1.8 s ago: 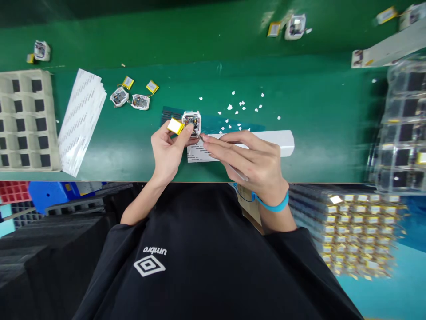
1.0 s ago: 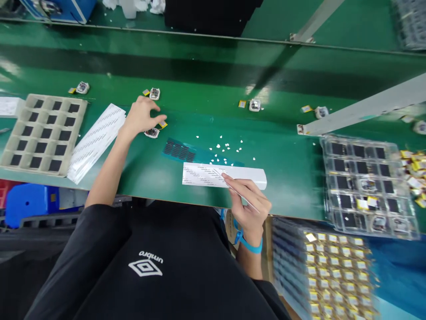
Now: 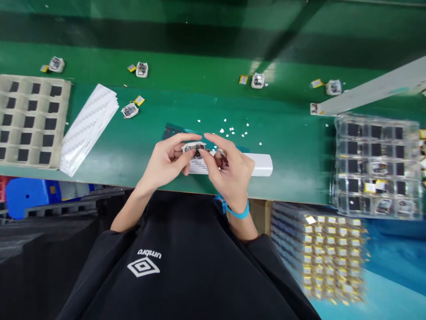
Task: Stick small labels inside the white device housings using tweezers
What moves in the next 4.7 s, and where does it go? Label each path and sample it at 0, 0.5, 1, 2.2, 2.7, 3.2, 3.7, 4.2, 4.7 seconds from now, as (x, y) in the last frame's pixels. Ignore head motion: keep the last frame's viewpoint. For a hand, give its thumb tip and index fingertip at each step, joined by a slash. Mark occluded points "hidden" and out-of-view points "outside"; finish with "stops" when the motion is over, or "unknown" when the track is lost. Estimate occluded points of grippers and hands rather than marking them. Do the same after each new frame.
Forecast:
metal tweezers: (218, 160) (219, 171) hidden (217, 173) (217, 176) (219, 181) (235, 162) (264, 168) (276, 170)
white device housing with battery: (193, 149) (204, 156) (202, 161) (210, 163) (209, 166) (211, 169) (221, 168) (224, 164) (229, 162)
left hand: (205, 152)/(203, 141) (199, 158)/(212, 148) (206, 160)/(208, 160) (214, 161)/(200, 157) (207, 168)/(204, 164) (210, 169)/(206, 167) (215, 166)/(209, 167) (223, 166)/(223, 165) (222, 163)/(227, 164)
right hand: (204, 148)/(202, 138) (211, 157)/(204, 154) (208, 157)/(206, 158) (228, 158)/(213, 160) (221, 164)/(215, 166) (222, 167)/(211, 168) (221, 159)/(217, 169) (266, 153)/(240, 166) (293, 158)/(255, 170)

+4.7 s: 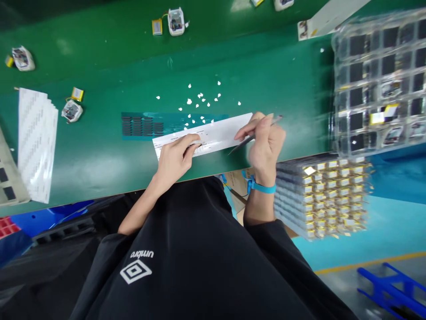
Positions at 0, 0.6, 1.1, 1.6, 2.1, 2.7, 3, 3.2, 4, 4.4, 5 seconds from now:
metal tweezers: (253, 136) (237, 128) (247, 124) (232, 138) (222, 138) (189, 125) (183, 125) (181, 122) (178, 130) (198, 124) (180, 165)
white device housing with battery: (194, 144) (196, 148) (193, 145) (187, 152) (179, 154) (145, 138) (152, 140) (153, 139) (158, 138) (86, 128) (133, 135)
left hand: (196, 143)/(202, 142) (198, 145)/(203, 140) (198, 142)/(201, 142) (196, 162)/(200, 139) (191, 163)/(193, 139) (149, 139)/(157, 134) (153, 141)/(162, 135) (152, 141)/(162, 135) (156, 141)/(164, 134) (91, 131)/(94, 121) (140, 137)/(136, 142)
right hand: (267, 117)/(233, 141) (237, 115)/(227, 130) (252, 115)/(239, 125) (233, 127)/(211, 138) (221, 127)/(203, 139) (180, 124)/(169, 126) (172, 127)/(165, 126) (173, 125)/(166, 123) (174, 129)/(161, 127) (195, 123)/(176, 110) (175, 163)/(159, 161)

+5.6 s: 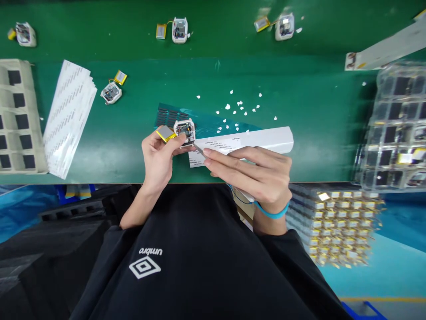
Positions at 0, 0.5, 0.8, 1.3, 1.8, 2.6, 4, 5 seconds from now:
metal tweezers: (220, 171) (219, 171) (220, 173) (219, 169) (235, 168) (259, 155) (234, 153) (226, 159)
white device housing with battery: (184, 132) (185, 130) (189, 129) (190, 124) (123, 31) (96, 37) stops
white device housing with battery: (180, 30) (180, 30) (180, 30) (180, 30) (180, 30) (164, 37) (201, 143) (209, 150)
left hand: (189, 133)/(178, 139) (189, 134)/(179, 137) (192, 132)/(180, 137) (195, 126)/(184, 129) (153, 44)/(122, 37) (172, 39)/(147, 30) (210, 137)/(206, 135) (218, 151)/(209, 138)
right hand: (215, 165)/(203, 163) (215, 165)/(202, 166) (213, 164)/(203, 165) (213, 163)/(198, 159) (228, 163)/(228, 154) (253, 152)/(234, 149) (222, 139)/(211, 138) (236, 139)/(214, 132)

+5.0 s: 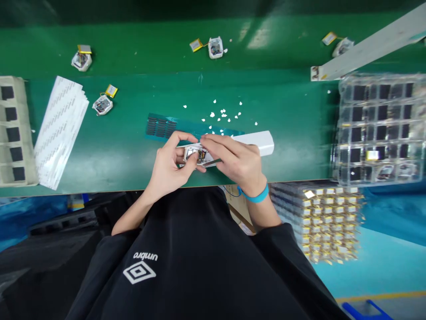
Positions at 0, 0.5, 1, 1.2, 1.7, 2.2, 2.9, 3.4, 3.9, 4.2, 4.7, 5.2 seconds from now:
metal tweezers: (212, 163) (207, 172) (232, 149) (239, 148) (282, 163) (264, 149) (277, 149) (281, 156) (267, 155) (239, 145) (204, 138) (224, 128)
white device housing with battery: (195, 155) (197, 157) (207, 161) (214, 162) (209, 161) (213, 157) (227, 157) (233, 160) (227, 160) (196, 148) (184, 143) (191, 147)
left hand: (204, 155)/(196, 144) (202, 156)/(193, 153) (207, 158)/(199, 160) (212, 161)/(203, 160) (215, 156)/(212, 155) (207, 157)/(214, 156) (222, 156)/(226, 155) (238, 172)/(241, 151) (231, 162)/(231, 150) (192, 149)/(196, 142) (179, 147)/(186, 144) (184, 145)/(193, 146)
right hand: (220, 144)/(199, 138) (213, 156)/(193, 146) (202, 152)/(201, 154) (212, 153)/(207, 157) (304, 152)/(251, 154) (264, 141)/(247, 147) (282, 144)/(260, 146) (279, 149)/(253, 155) (262, 150)/(241, 155) (229, 143)/(217, 138) (195, 139)/(187, 132) (218, 129)/(205, 119)

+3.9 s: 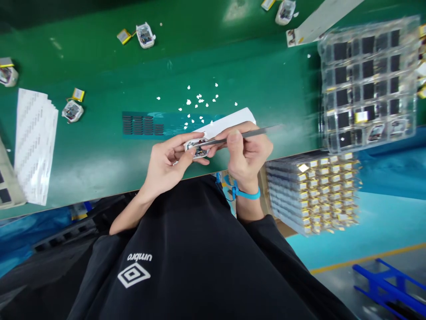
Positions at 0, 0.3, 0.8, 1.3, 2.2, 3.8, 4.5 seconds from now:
metal tweezers: (236, 136) (213, 130) (181, 130) (192, 116) (193, 168) (212, 161) (230, 137)
white device housing with battery: (197, 148) (163, 142) (158, 138) (163, 141) (152, 134) (20, 52) (3, 52)
left hand: (204, 150)/(206, 137) (168, 143)/(173, 135) (159, 143)/(165, 139) (158, 140)/(168, 140) (162, 133)/(150, 140) (92, 57)/(65, 53) unknown
right hand: (230, 132)/(213, 140) (202, 131)/(190, 127) (172, 132)/(163, 126) (186, 117)/(170, 110) (186, 163)/(169, 168) (204, 152)/(191, 144) (224, 131)/(204, 130)

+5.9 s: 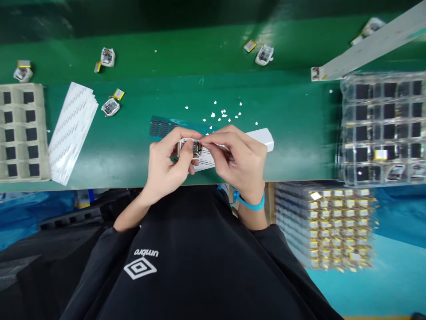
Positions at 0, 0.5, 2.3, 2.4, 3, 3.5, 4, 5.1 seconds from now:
metal tweezers: (225, 153) (228, 160) (214, 172) (233, 166) (232, 151) (266, 151) (258, 152) (250, 150)
white device housing with battery: (191, 148) (194, 152) (194, 161) (194, 163) (197, 163) (219, 165) (218, 162) (207, 157)
right hand: (207, 142)/(197, 143) (219, 143)/(202, 141) (213, 158)/(192, 149) (209, 153)/(194, 150) (214, 143)/(201, 161) (275, 142)/(249, 150) (256, 146)/(240, 154) (244, 144)/(228, 150)

